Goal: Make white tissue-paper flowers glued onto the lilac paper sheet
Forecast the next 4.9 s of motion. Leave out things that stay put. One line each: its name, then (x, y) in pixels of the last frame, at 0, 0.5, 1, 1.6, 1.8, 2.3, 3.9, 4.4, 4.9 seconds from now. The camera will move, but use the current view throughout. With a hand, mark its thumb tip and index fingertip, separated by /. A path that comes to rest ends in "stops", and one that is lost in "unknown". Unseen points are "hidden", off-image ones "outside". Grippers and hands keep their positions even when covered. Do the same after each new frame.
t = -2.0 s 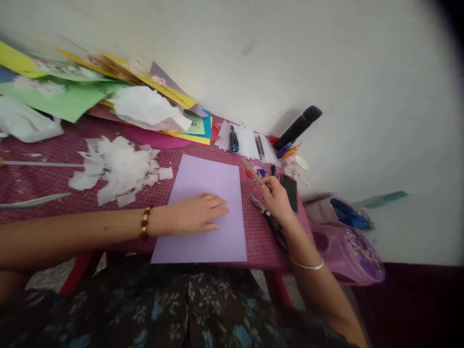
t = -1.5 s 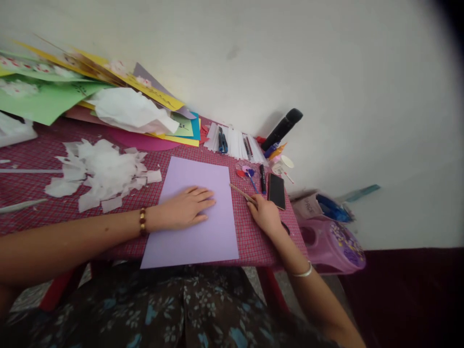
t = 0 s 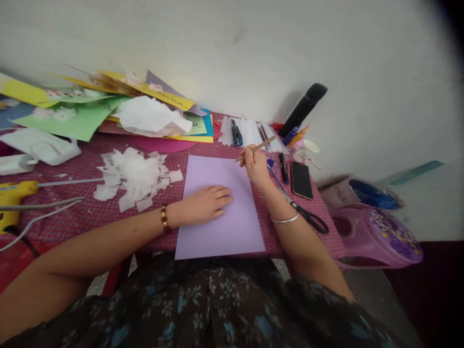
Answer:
wooden pencil: (256, 149) (229, 173) (232, 175) (227, 174) (227, 175) (226, 177) (224, 177) (226, 175) (255, 187)
yellow hot glue gun: (13, 198) (13, 198) (13, 198) (13, 198) (13, 198) (13, 198) outside hidden hidden
left hand: (224, 212)/(233, 202) (225, 214)/(232, 203) (225, 215)/(231, 206) (226, 215)/(231, 206) (226, 215)/(231, 206) (224, 214)/(230, 206) (22, 209)/outside unknown
right hand: (242, 151)/(239, 159) (220, 171)/(218, 173) (223, 177)/(219, 182) (221, 177)/(218, 176) (221, 178)/(216, 178) (220, 178)/(216, 178) (220, 180)/(216, 179) (224, 177)/(218, 177) (247, 179)/(240, 159)

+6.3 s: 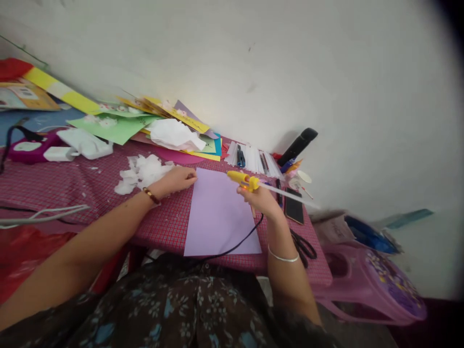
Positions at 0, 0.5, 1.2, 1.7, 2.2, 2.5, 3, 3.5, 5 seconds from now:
yellow hot glue gun: (244, 181) (293, 205) (246, 172) (253, 179) (251, 182) (243, 182) (231, 183) stops
left hand: (196, 178)/(193, 181) (200, 186)/(203, 182) (200, 184)/(203, 182) (203, 177)/(203, 170) (209, 185)/(209, 182) (209, 200)/(213, 198) (208, 200)/(210, 201) (204, 195)/(206, 195) (203, 195)/(207, 194)
right hand: (238, 189)/(240, 189) (284, 213)/(278, 212) (242, 176)/(244, 181) (246, 183)/(246, 185) (247, 187)/(248, 191) (240, 188)/(241, 192) (228, 184)/(228, 194) stops

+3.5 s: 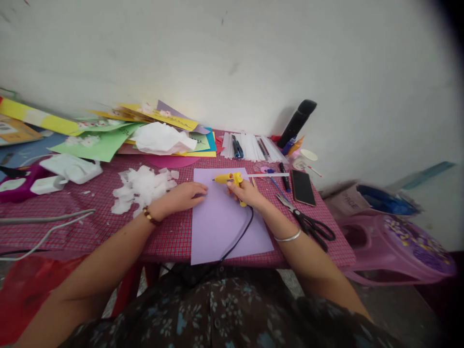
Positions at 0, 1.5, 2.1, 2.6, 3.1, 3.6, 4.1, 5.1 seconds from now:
yellow hot glue gun: (230, 180) (229, 181) (229, 181) (245, 172) (238, 175) (238, 175) (248, 171) (241, 175)
right hand: (226, 183)/(229, 193) (225, 184)/(228, 194) (225, 185)/(228, 194) (239, 174)/(239, 183) (233, 179)/(237, 187) (234, 179)/(236, 185) (243, 174)/(247, 186) (236, 178)/(239, 185)

